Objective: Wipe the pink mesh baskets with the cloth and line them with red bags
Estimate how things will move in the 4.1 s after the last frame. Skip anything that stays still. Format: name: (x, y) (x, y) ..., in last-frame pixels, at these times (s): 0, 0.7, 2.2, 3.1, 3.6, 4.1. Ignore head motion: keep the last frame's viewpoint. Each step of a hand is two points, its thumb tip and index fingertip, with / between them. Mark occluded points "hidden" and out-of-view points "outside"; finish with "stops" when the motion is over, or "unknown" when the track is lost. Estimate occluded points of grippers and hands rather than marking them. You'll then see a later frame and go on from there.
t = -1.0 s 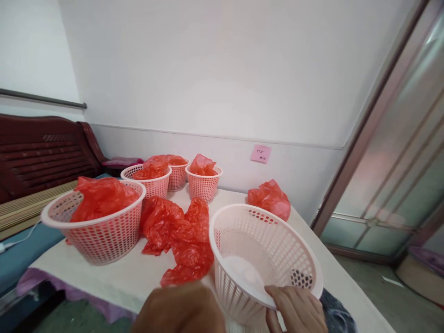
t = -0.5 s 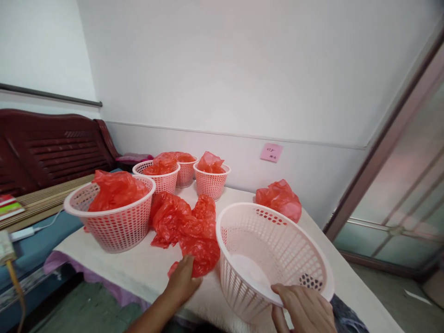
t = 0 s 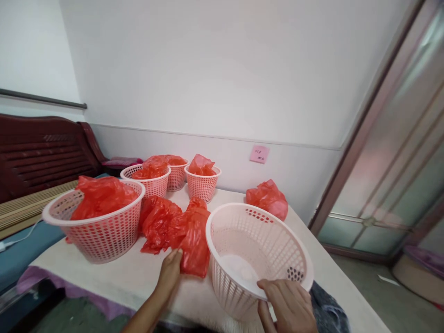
pink mesh basket: hidden (282, 279) outside stops
red plastic bag: (191, 240) (207, 246) (265, 245) (296, 254) (283, 269) (265, 259)
left hand: (184, 249)/(188, 253) (214, 252)/(208, 236) outside/(316, 318) (236, 246)/(223, 226) (223, 238)/(218, 221) (195, 232)/(192, 216)

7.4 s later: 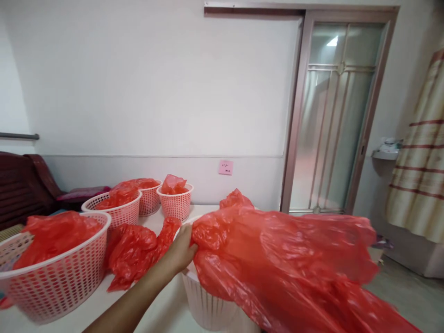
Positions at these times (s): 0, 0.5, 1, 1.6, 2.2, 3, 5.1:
pink mesh basket: (212, 291) (212, 291) (212, 291) (212, 291) (212, 291) (212, 291) (211, 270)
red plastic bag: (284, 264) (257, 232) (224, 240) (215, 251) (212, 252) (215, 253) (228, 296)
left hand: (197, 239)/(203, 226) (195, 246)/(196, 245) (194, 246)/(194, 254) (200, 252)/(214, 231) (194, 249)/(205, 246) (166, 282)/(173, 264) unknown

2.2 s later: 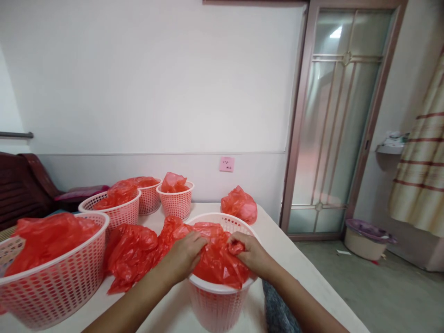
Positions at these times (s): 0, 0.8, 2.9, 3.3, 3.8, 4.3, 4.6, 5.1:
pink mesh basket: (218, 280) (218, 280) (218, 277) (226, 285) (225, 281) stops
red plastic bag: (216, 254) (219, 255) (234, 300) (230, 289) (234, 298) (230, 293) (231, 293) (227, 288)
left hand: (197, 250)/(208, 248) (167, 287)/(175, 268) unknown
right hand: (240, 254)/(231, 248) (267, 269)/(262, 254) (269, 258)/(263, 252) (272, 262)/(264, 252) (272, 265)/(264, 248) (276, 265)/(270, 248) stops

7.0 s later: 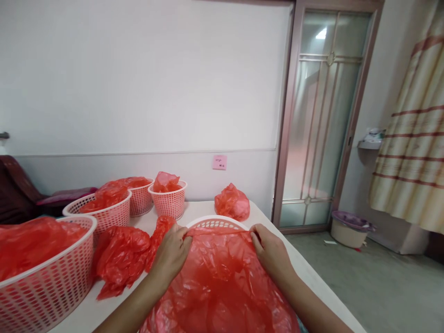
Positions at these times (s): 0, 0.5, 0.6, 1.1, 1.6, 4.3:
pink mesh basket: (218, 276) (219, 275) (219, 274) (221, 275) (222, 274) (208, 275)
red plastic bag: (219, 281) (221, 280) (222, 279) (222, 277) (222, 276) (206, 244)
left hand: (190, 232)/(190, 241) (198, 236)/(199, 231) (199, 236)/(199, 228) (204, 237)/(205, 226) (201, 219)/(197, 229) (161, 235)/(168, 239)
right hand: (253, 232)/(252, 238) (255, 227)/(257, 234) (255, 227)/(256, 234) (255, 227)/(257, 236) (254, 229)/(256, 238) (262, 242)/(260, 227)

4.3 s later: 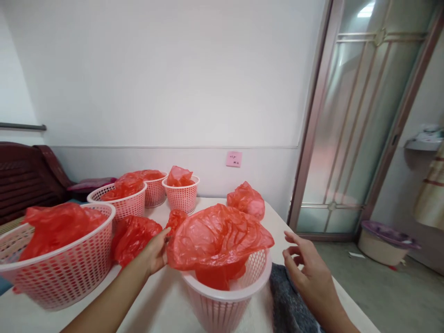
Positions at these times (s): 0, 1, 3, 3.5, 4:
red plastic bag: (219, 244) (222, 248) (222, 256) stops
left hand: (174, 230)/(181, 234) (177, 268)/(176, 264) unknown
right hand: (286, 250)/(283, 233) (273, 283)/(266, 275) (271, 278)/(268, 285) (267, 286)/(263, 291) (265, 310)/(254, 289)

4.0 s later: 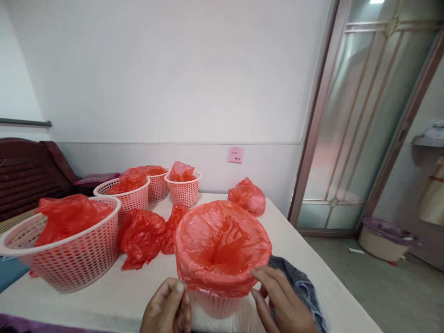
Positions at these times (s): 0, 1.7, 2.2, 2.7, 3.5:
pink mesh basket: (221, 264) (192, 265) (201, 264) (203, 261) (214, 267)
red plastic bag: (222, 247) (185, 257) (195, 257) (199, 257) (214, 263)
left hand: (187, 281)/(187, 298) (154, 261)/(151, 254) (157, 256)/(152, 254) (164, 253)/(166, 247) (173, 250)/(172, 249)
right hand: (261, 292)/(252, 274) (267, 269)/(259, 269) (255, 243)/(254, 251) (266, 239)/(258, 249) (265, 238)/(268, 249)

